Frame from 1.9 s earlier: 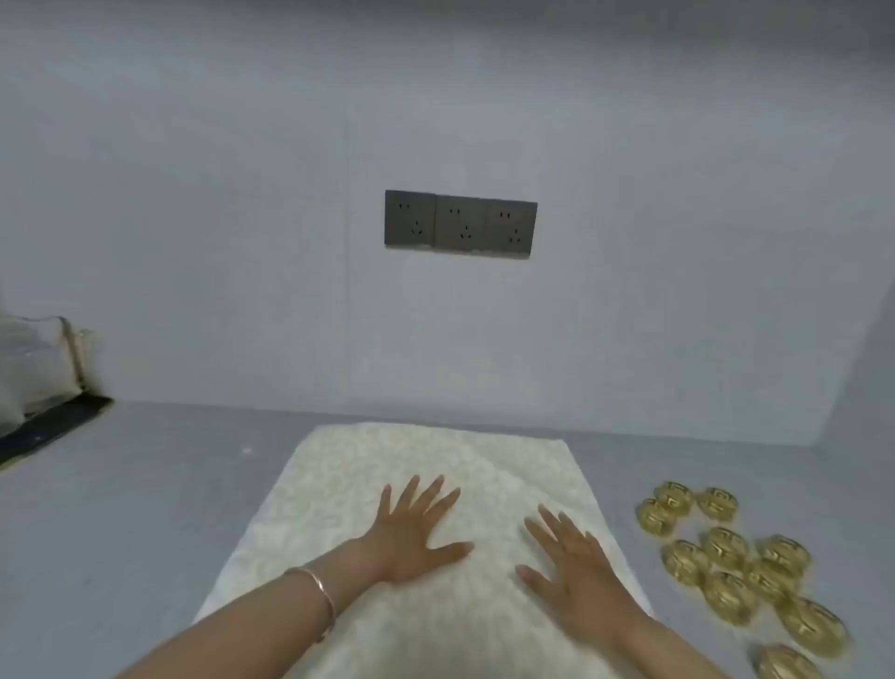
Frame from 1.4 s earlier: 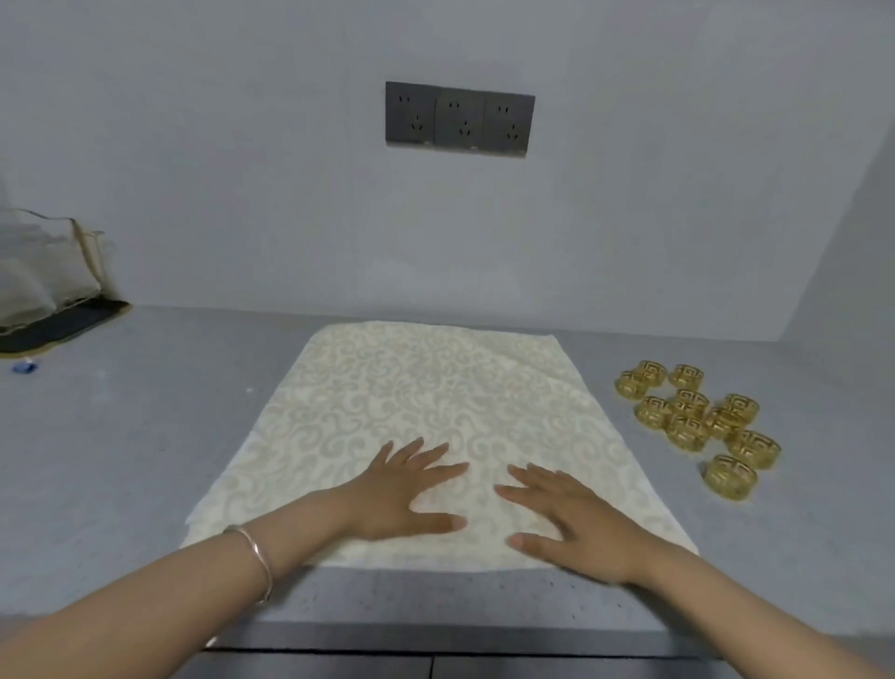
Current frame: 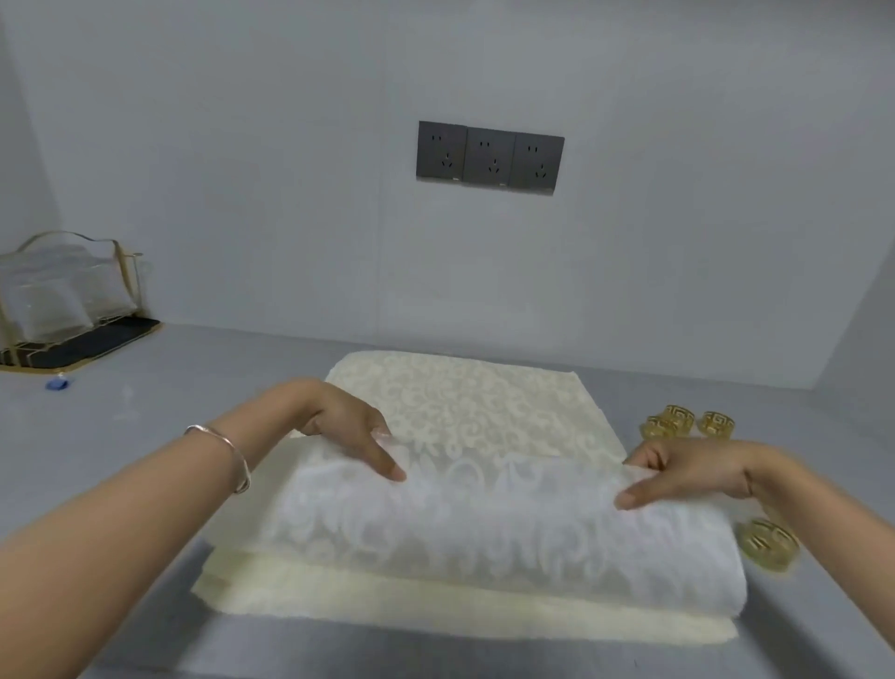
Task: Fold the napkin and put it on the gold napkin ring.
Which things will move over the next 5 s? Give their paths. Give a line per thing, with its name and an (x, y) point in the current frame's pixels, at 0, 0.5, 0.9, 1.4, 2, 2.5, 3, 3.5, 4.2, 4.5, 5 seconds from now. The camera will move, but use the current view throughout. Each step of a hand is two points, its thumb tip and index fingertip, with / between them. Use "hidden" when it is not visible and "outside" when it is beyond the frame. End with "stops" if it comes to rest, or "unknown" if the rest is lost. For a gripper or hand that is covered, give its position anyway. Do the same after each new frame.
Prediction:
cream patterned cloth napkin: (468, 455) (466, 461) (460, 468) (469, 462) (460, 457) (469, 456) (467, 464) (455, 470) (473, 429) (482, 442) (481, 450)
left hand: (399, 477)/(363, 475) (394, 386)/(389, 388) (394, 381)/(392, 385) (452, 418)/(448, 406) (427, 442)/(423, 412) (373, 427)/(352, 403) (374, 426)/(350, 400) (374, 426)/(343, 395) (375, 433)/(379, 412) (382, 453)/(385, 423) (401, 434)/(393, 411)
right hand: (619, 508)/(632, 521) (552, 410)/(563, 413) (549, 407)/(554, 411) (498, 420)/(500, 400) (493, 449)/(499, 424) (579, 454)/(597, 435) (407, 401)/(417, 381) (372, 388)/(381, 368) (442, 433)/(420, 430) (467, 456)/(439, 451) (463, 467)/(442, 469)

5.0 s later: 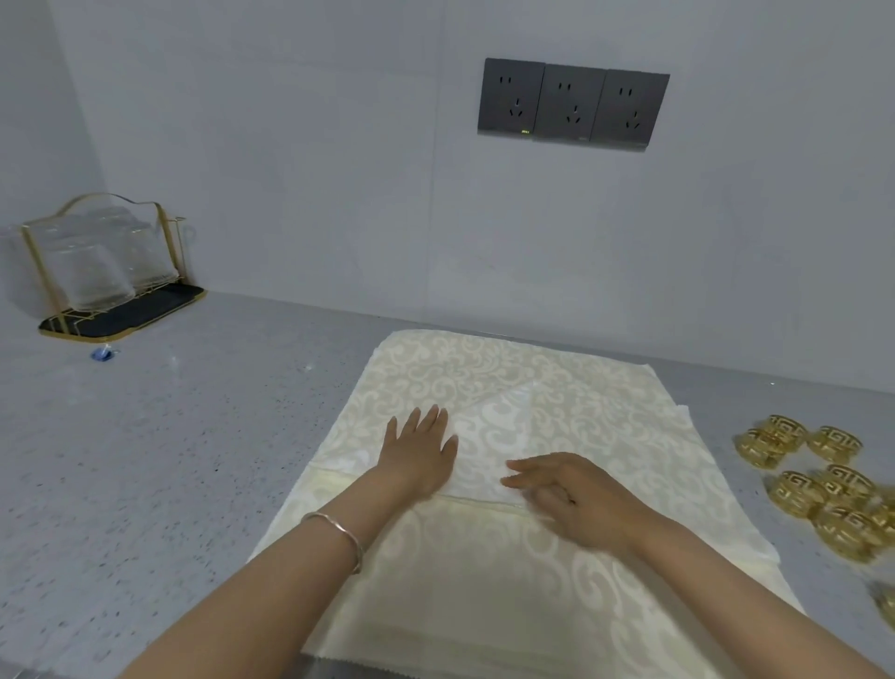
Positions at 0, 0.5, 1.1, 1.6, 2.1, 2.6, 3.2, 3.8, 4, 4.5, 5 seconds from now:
cream patterned cloth napkin: (531, 441) (546, 442) (536, 449) (555, 454) (555, 455) (542, 455) (545, 457) (546, 456) (550, 456) (538, 454) (534, 443)
left hand: (452, 434)/(442, 404) (454, 437)/(441, 401) (466, 438)/(450, 395) (536, 448)/(510, 406) (529, 445)/(509, 406) (527, 437)/(525, 408) (537, 448)/(531, 413) (538, 447)/(530, 413) (548, 450)/(535, 419) (568, 510)/(553, 504) (558, 496)/(541, 500)
right hand: (525, 483)/(499, 481) (470, 428)/(458, 404) (581, 397)/(582, 376) (630, 415)/(649, 398) (655, 394)/(656, 399) (560, 482)/(545, 482) (585, 431)/(575, 411) (660, 497)/(662, 460) (681, 514)/(685, 474) (659, 541)/(625, 495) (624, 375)/(621, 374)

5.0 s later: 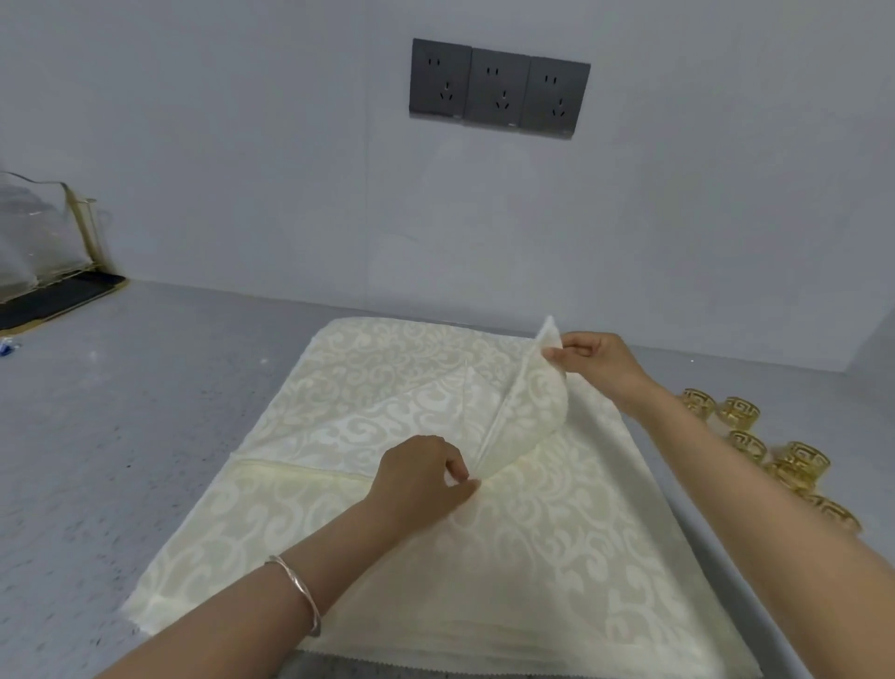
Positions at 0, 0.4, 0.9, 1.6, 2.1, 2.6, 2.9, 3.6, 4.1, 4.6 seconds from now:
cream patterned cloth napkin: (461, 423) (455, 411) (455, 406) (461, 417) (454, 426) (471, 495) (465, 495) (483, 445) (505, 459) (505, 456)
left hand: (482, 472)/(467, 477) (466, 459)/(452, 473) (475, 463)/(483, 411) (465, 466)/(473, 427) (446, 430)/(465, 415) (384, 457)/(446, 459) (409, 496)/(435, 472) (434, 442)/(407, 452) (438, 405)/(436, 400) (467, 424)/(444, 387)
right hand: (545, 355)/(543, 354) (481, 373)/(489, 369) (492, 348)/(487, 333) (529, 462)/(519, 424) (458, 489)/(442, 489) (563, 513)/(551, 506) (537, 519)/(533, 513) (530, 405)/(529, 387) (556, 436)/(563, 426) (550, 420)/(553, 409)

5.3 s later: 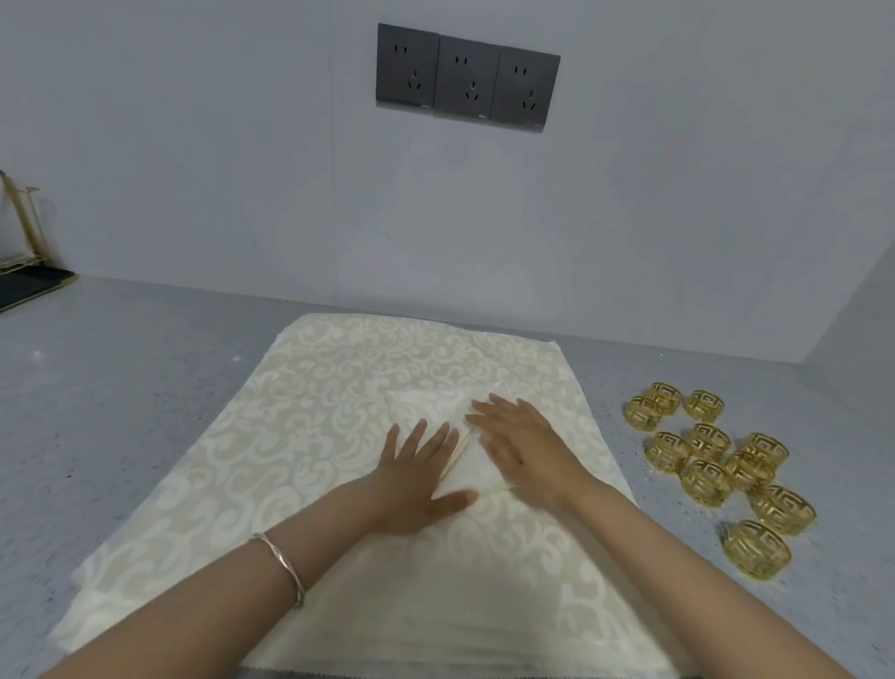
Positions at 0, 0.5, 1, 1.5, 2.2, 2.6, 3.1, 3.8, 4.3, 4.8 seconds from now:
cream patterned cloth napkin: (466, 448) (467, 444) (472, 444) (457, 435) (461, 434) (485, 478) (496, 485) (502, 492) (494, 482) (497, 465)
left hand: (472, 489)/(453, 425) (457, 463)/(459, 421) (454, 460)/(468, 420) (470, 465)/(471, 430) (420, 387)/(413, 390) (453, 476)/(422, 428) (481, 452)/(492, 417) (495, 489)/(500, 435) (452, 519)/(468, 477) (467, 444)/(453, 447)
right hand: (484, 432)/(465, 411) (481, 419)/(471, 392) (519, 483)/(495, 447) (506, 427)/(531, 438) (497, 430)/(515, 428) (503, 421)/(517, 409) (509, 429)/(504, 419) (541, 534)/(530, 497) (529, 530)/(549, 515) (528, 488)/(526, 462)

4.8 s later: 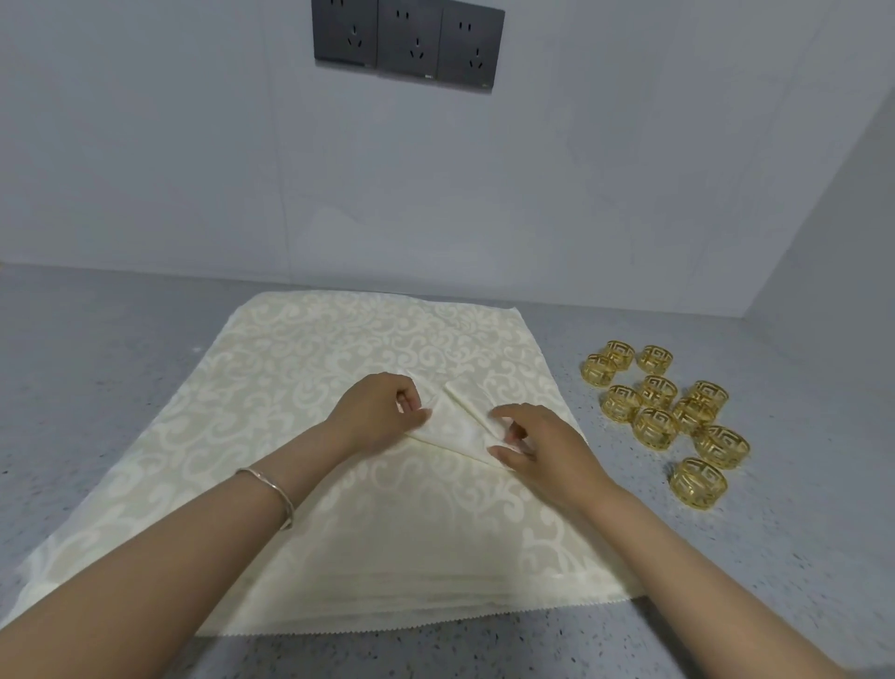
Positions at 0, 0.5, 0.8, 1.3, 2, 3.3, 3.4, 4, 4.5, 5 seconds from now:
cream patterned cloth napkin: (459, 427) (458, 431) (451, 425) (478, 373) (498, 456) (492, 426) (491, 436) (543, 445) (553, 433) (517, 430)
gold napkin ring: (696, 483) (696, 483) (696, 483) (696, 483) (696, 483) (696, 483) (696, 483) (696, 483) (712, 463) (557, 443)
left hand: (429, 410)/(416, 413) (431, 415)/(453, 397) (430, 409)/(453, 399) (450, 384)/(447, 310) (479, 486)/(482, 419) (462, 402)/(491, 362) (465, 413)/(508, 393) (540, 430)/(532, 441) (557, 428)/(543, 420) (523, 424)/(507, 418)
right hand: (489, 446)/(487, 422) (481, 444)/(473, 413) (468, 436)/(460, 395) (486, 378)/(486, 389) (501, 417)/(506, 431) (503, 444)/(525, 432) (501, 445)/(529, 434) (581, 442)/(592, 456) (673, 466)/(694, 436) (566, 439)/(575, 425)

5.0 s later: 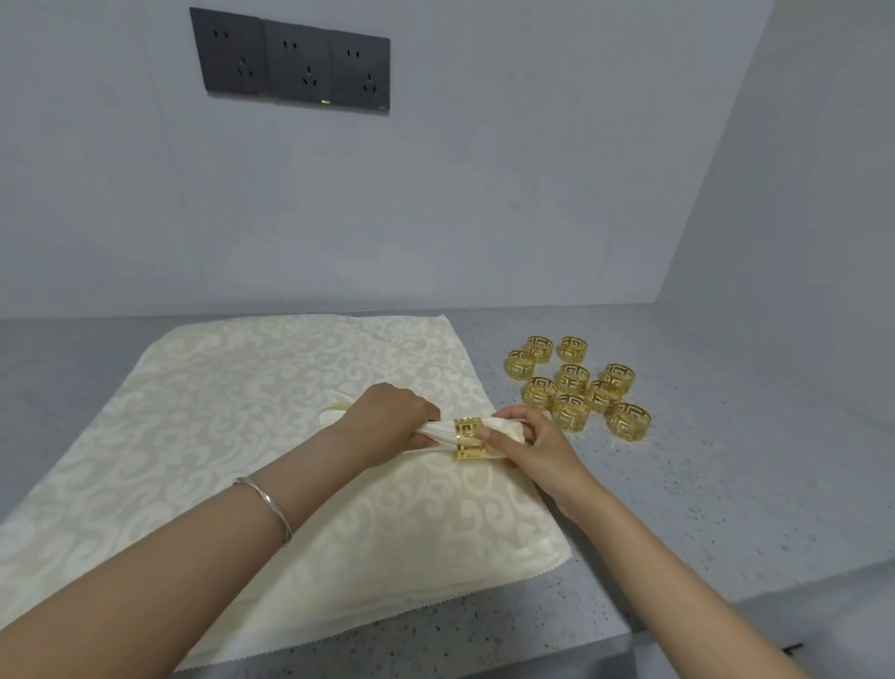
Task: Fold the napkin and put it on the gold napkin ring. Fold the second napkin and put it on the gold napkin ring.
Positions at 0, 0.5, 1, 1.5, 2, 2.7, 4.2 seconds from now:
cream patterned cloth napkin: (436, 431) (430, 445) (444, 447) (397, 403) (412, 365) (479, 286) (478, 308)
gold napkin ring: (470, 438) (452, 447) (432, 436) (419, 413) (421, 383) (480, 293) (485, 315)
left hand: (441, 425)/(428, 422) (462, 471)/(467, 432) (437, 457)/(453, 420) (365, 382)/(312, 306) (426, 325)/(420, 331) (434, 327)/(415, 316) (393, 443)/(385, 402)
right hand: (479, 433)/(491, 419) (490, 454)/(492, 443) (486, 474)/(495, 464) (403, 423)/(415, 421) (406, 389)/(427, 379) (470, 296)/(478, 305) (430, 432)/(433, 411)

